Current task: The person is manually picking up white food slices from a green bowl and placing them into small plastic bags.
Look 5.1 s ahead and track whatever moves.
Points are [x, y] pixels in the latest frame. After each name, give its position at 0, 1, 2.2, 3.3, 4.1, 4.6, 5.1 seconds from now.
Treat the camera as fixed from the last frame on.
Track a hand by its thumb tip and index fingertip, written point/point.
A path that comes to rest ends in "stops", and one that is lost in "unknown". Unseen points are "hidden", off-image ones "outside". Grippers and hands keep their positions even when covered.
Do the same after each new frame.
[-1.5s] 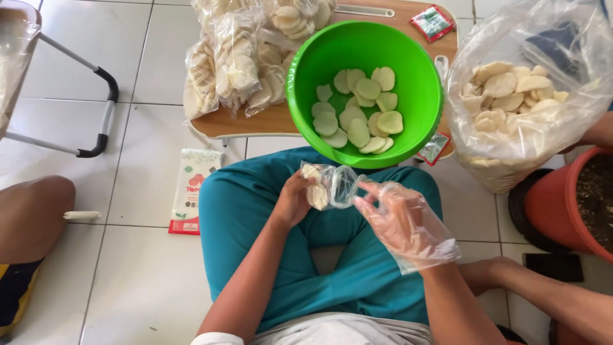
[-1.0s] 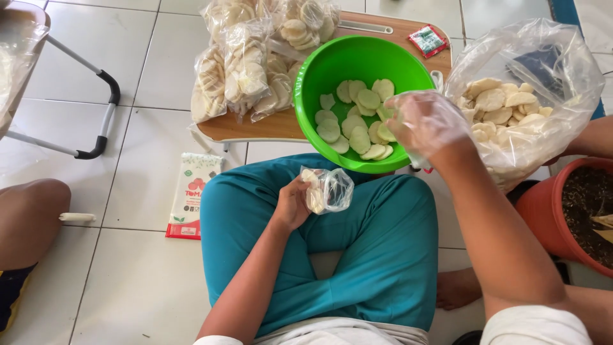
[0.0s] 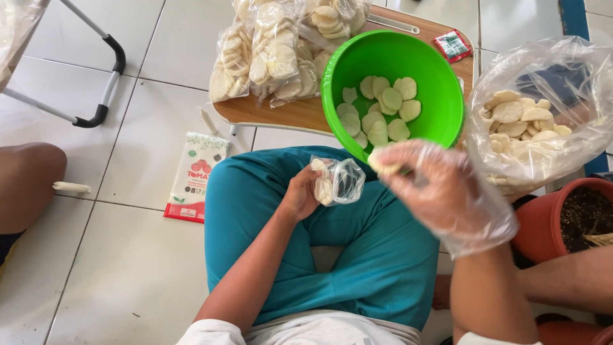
small clear plastic bag of slices: [336, 181] [345, 192] [347, 193] [348, 197] [349, 198] [350, 201] [348, 191]
small stack of white slices: [383, 161] [356, 187] [356, 189] [354, 189] [343, 191] [343, 191] hidden
left hand: [317, 174]/[330, 160] [348, 193]/[348, 173] [333, 170]/[342, 170] [346, 195]/[347, 191] [359, 213]/[358, 184] [354, 206]/[356, 193] [340, 174]/[340, 167]
right hand: [385, 173]/[384, 158] [358, 206]/[364, 190] [366, 197]/[368, 192] [364, 193]/[369, 189] [361, 203]/[359, 197] [362, 201]/[361, 195] [357, 207]/[362, 198]

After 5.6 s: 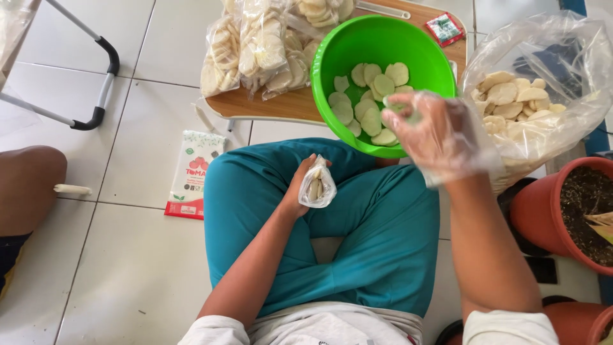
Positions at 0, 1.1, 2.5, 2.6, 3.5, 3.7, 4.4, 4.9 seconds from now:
small clear plastic bag of slices: [317, 185] [317, 179] [349, 202] [356, 186] [352, 186] stops
small stack of white slices: [371, 120] [414, 108] [357, 196] [373, 180] [361, 191] [352, 197] [349, 188] hidden
left hand: [314, 154]/[330, 163] [309, 150]/[327, 160] [341, 178]/[349, 179] [334, 176]/[344, 175] [345, 183]/[347, 179] [343, 178]/[346, 180] [345, 181]/[343, 170] [350, 190]/[352, 169]
right hand: [397, 117]/[392, 109] [411, 110]/[416, 106] [364, 198]/[363, 194] [379, 186]/[378, 183] [377, 195]/[374, 188] [372, 201]/[368, 195] [366, 188]/[364, 179] [363, 199]/[361, 191]

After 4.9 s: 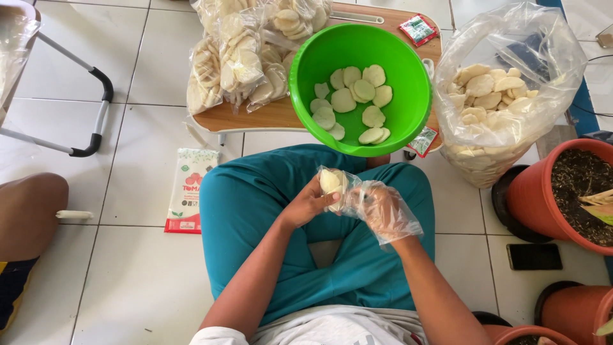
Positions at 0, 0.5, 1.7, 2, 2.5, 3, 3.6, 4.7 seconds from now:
small clear plastic bag of slices: [340, 191] [335, 184] [318, 189] [318, 190] [322, 189] [325, 190] [326, 183] [336, 183]
small stack of white slices: [363, 90] [363, 90] [366, 92] [375, 84] [397, 125] [370, 202] [362, 183] [345, 180]
left hand: [341, 195]/[343, 175] [321, 181]/[322, 163] [302, 158]/[317, 171] [301, 158]/[316, 171] [305, 158]/[320, 172] [304, 164]/[321, 168] [307, 165]/[312, 158] [334, 189]/[329, 160]
right hand: [355, 204]/[352, 196] [360, 197]/[360, 190] [365, 97]/[371, 92] [384, 85]/[384, 84] [408, 130]/[394, 107] [375, 205]/[370, 189] [364, 189]/[367, 178] [360, 189]/[353, 179]

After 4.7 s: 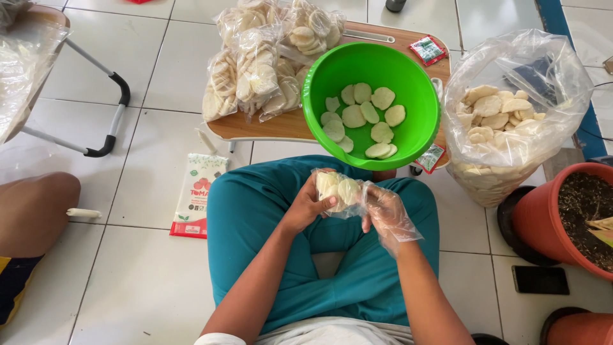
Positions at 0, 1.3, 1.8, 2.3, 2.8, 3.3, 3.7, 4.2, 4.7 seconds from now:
small clear plastic bag of slices: [340, 193] [337, 200] [338, 202] [338, 210] [337, 205] [337, 204] stops
left hand: [338, 199]/[333, 170] [338, 209]/[339, 196] [332, 202]/[336, 196] [337, 211]/[345, 197] [333, 201]/[342, 187] [332, 200]/[343, 185] [332, 199]/[342, 182] stops
right hand: [363, 200]/[357, 190] [362, 197]/[360, 192] [364, 201]/[361, 196] [355, 202]/[356, 200] [350, 207]/[353, 203] [357, 215]/[359, 207] [359, 214]/[361, 207] [360, 213]/[362, 206] [369, 200]/[368, 206]

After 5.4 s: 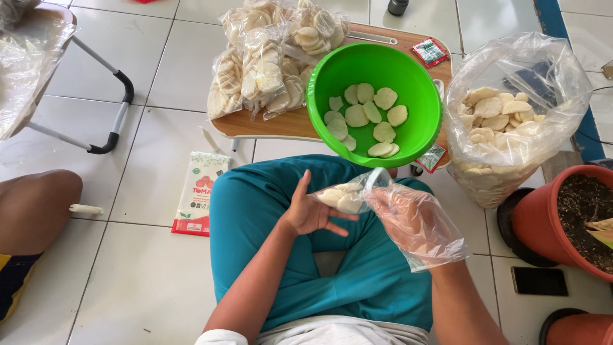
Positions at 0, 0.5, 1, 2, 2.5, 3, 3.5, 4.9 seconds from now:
small clear plastic bag of slices: [350, 196] [340, 190] [324, 183] [313, 181] [314, 179] [311, 181] [317, 187] [325, 198]
small stack of white slices: [372, 112] [372, 112] [372, 112] [376, 104] [404, 98] [365, 136] [329, 188] [328, 207]
left hand: [307, 172]/[352, 186] [322, 178]/[333, 176] [298, 166]/[310, 168] [285, 162]/[306, 172] [290, 168]/[309, 164] [283, 163]/[304, 168] [294, 169]/[304, 167] [323, 196]/[319, 161]
right hand: [370, 208]/[376, 194] [370, 203]/[356, 202] [371, 177]/[374, 176] [382, 102]/[382, 100] [404, 78]/[399, 86] [363, 142]/[369, 122] [337, 193]/[341, 182] [339, 207]/[346, 209]

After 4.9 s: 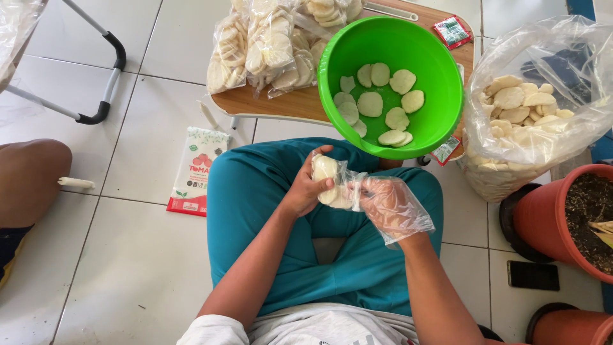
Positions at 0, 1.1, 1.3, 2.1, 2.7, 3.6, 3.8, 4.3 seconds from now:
small clear plastic bag of slices: [336, 184] [352, 204] [350, 195] [338, 172] [333, 168] [337, 175] [339, 172] [343, 176]
small stack of white slices: [370, 104] [370, 104] [370, 104] [370, 104] [376, 106] [357, 175] [360, 176] [348, 186]
left hand: [335, 183]/[331, 144] [332, 165]/[366, 188] [336, 183]/[357, 170] [315, 170]/[322, 151] [297, 159]/[313, 146] [315, 172]/[319, 146] [330, 178]/[321, 145] [336, 182]/[331, 143]
right hand: [351, 195]/[358, 197] [382, 217]/[360, 200] [384, 207]/[362, 197] [432, 114]/[434, 96] [373, 109]/[391, 110] [368, 177]/[373, 166] [370, 181]/[375, 176] [354, 189]/[360, 174]

